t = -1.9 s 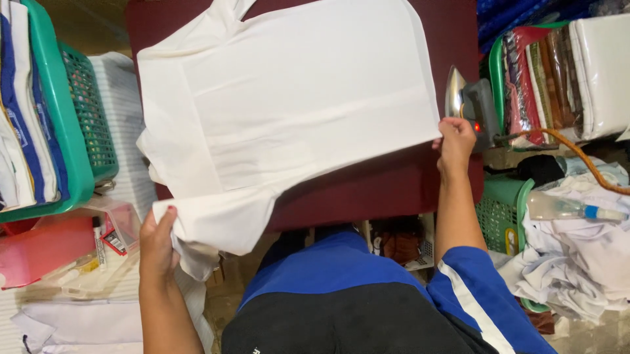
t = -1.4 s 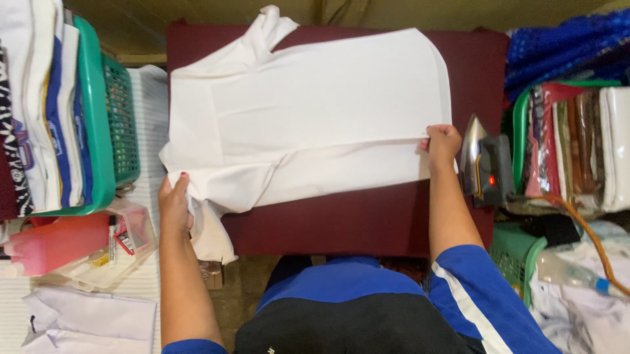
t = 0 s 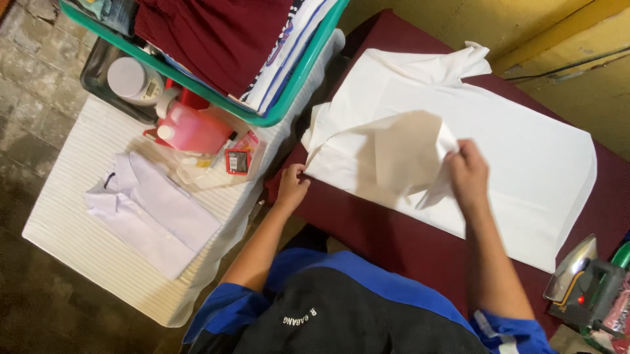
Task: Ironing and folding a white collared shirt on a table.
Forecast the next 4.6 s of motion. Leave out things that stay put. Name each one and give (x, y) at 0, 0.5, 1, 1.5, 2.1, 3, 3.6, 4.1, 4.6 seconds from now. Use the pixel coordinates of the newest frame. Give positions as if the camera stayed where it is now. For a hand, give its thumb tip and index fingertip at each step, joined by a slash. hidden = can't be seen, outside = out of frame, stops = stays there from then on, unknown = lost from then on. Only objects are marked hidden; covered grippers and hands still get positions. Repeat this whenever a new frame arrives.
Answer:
white long-sleeved collared shirt: (448, 162) (438, 157) (455, 166) (457, 164) (457, 155) (461, 163) (454, 160) (450, 159) (458, 159)
left hand: (308, 180)/(303, 167) (308, 173)/(301, 169) (421, 159)/(415, 157) (443, 119)/(443, 125) (380, 187)/(384, 187) (380, 158)/(380, 159) (334, 149)/(340, 154) (325, 142)/(334, 153) (323, 152)/(329, 157)
right hand: (454, 158)/(446, 154) (490, 92)/(482, 90) (439, 116)/(442, 103) (455, 128)/(459, 105) (579, 32)/(554, 20) (583, 258)/(571, 236) (522, 245)/(519, 231) (497, 227)/(503, 232) (523, 232)/(538, 229)

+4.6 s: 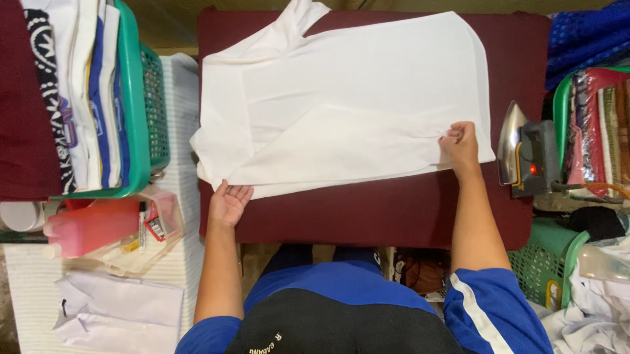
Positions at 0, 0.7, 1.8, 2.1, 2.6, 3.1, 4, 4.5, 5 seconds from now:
white long-sleeved collared shirt: (343, 110) (343, 108) (333, 126) (331, 125) (336, 122) (336, 121) (334, 114) (333, 118) (332, 125)
left hand: (224, 179)/(237, 177) (216, 194)/(215, 188) (283, 173)/(276, 161) (283, 173)/(282, 169) (281, 169)/(281, 169) (255, 176)/(246, 161) (216, 200)/(217, 206) (216, 199)/(215, 201) (214, 203)/(209, 202)
right hand: (440, 140)/(451, 128) (450, 128)/(456, 113) (430, 143)/(429, 136) (431, 139)/(428, 135) (433, 144)/(434, 138) (435, 141)/(439, 137) (440, 145)/(447, 142) (443, 151)/(450, 148) (446, 170)/(449, 166)

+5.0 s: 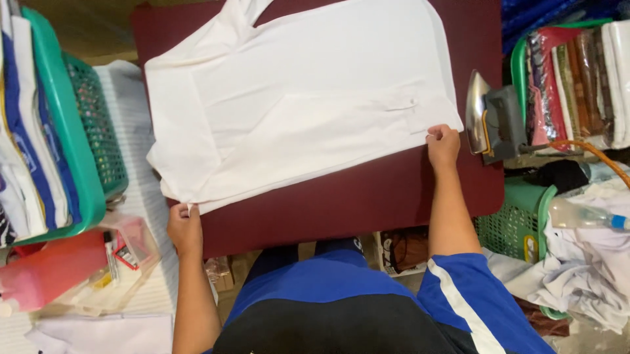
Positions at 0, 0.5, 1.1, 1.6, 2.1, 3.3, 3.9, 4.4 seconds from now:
white long-sleeved collared shirt: (305, 106) (307, 104) (307, 104) (307, 104) (307, 104) (301, 106) (313, 138) (327, 139)
left hand: (194, 207)/(189, 207) (243, 193)/(222, 174) (247, 191)/(226, 171) (246, 191)/(225, 171) (215, 133)/(194, 113) (170, 35)/(165, 35) (223, 166)/(219, 165) (206, 69)/(179, 64)
right hand: (429, 137)/(431, 132) (386, 150)/(396, 131) (379, 124)/(392, 100) (377, 120)/(383, 101) (399, 58)/(399, 52) (415, 19)/(413, 19) (426, 113)/(424, 112) (394, 157)/(387, 158)

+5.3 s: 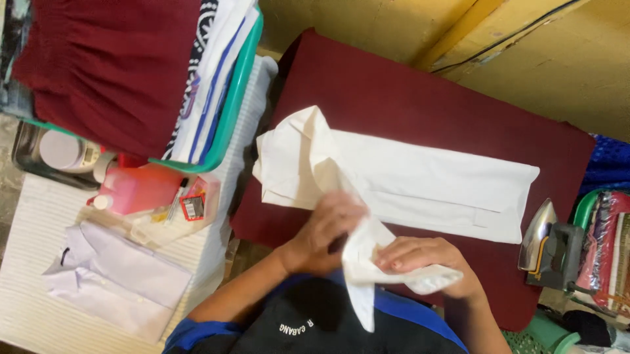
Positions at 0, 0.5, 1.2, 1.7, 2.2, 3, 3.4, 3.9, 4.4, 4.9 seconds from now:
white long-sleeved collared shirt: (394, 182) (370, 201) (389, 200) (403, 196) (402, 194) (379, 195) (389, 196) (397, 192) stops
left hand: (359, 247)/(363, 219) (359, 313)/(342, 302) (279, 144)/(297, 150) (283, 114)/(296, 129) (291, 134)/(291, 128) (255, 200)/(256, 196) (289, 139)/(288, 138) (285, 130)/(283, 131) (348, 185)/(342, 160) (355, 191)/(350, 166)
right hand: (416, 286)/(398, 271) outside/(391, 315) outside (410, 308)/(396, 306) (426, 301)/(416, 301) (391, 265)/(382, 268) (391, 285)/(381, 283) (392, 287)/(381, 286) (389, 244)/(386, 234) (427, 225)/(432, 226)

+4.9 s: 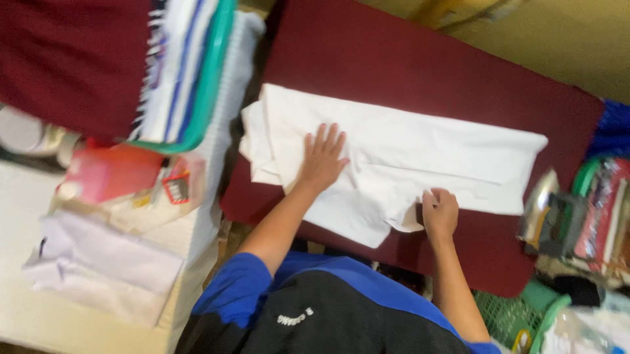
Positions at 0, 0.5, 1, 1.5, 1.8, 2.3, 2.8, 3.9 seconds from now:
white long-sleeved collared shirt: (392, 162) (368, 164) (368, 164) (368, 164) (368, 164) (360, 155) (363, 154) (351, 145)
left hand: (350, 160)/(345, 133) (360, 176)/(367, 150) (352, 167)/(350, 165) (359, 139)/(365, 121) (326, 114)/(322, 91) (411, 165)/(427, 152) (427, 172)/(433, 162) (398, 131)/(416, 137)
right hand: (426, 194)/(432, 194) (440, 180)/(445, 178) (470, 177)/(469, 180) (423, 144)/(425, 126) (508, 147)/(527, 137) (490, 159)/(512, 160) (486, 168)/(497, 159) (385, 224)/(382, 213)

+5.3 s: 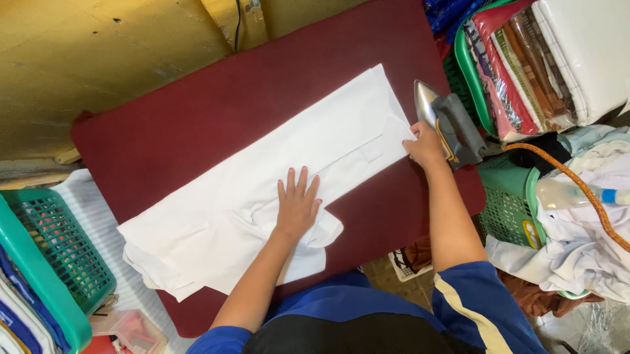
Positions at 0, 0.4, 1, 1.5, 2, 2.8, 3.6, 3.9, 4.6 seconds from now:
grey electric iron with orange cord: (449, 124) (449, 124) (449, 124) (449, 124) (449, 124) (455, 117) (273, 163) (207, 189) (187, 197)
left hand: (320, 201)/(316, 178) (320, 200)/(316, 176) (320, 201)/(312, 174) (313, 193)/(306, 169) (307, 188)/(305, 187) (289, 191)/(278, 172) (157, 221)/(155, 221) (155, 213)/(156, 216) (157, 215)/(154, 220)
right hand: (405, 142)/(412, 131) (412, 147)/(417, 135) (416, 147)/(420, 134) (374, 132)/(374, 120) (389, 131)/(399, 121) (468, 131)/(483, 112) (320, 147)/(313, 139) (259, 158)/(256, 157) (241, 174)/(232, 172)

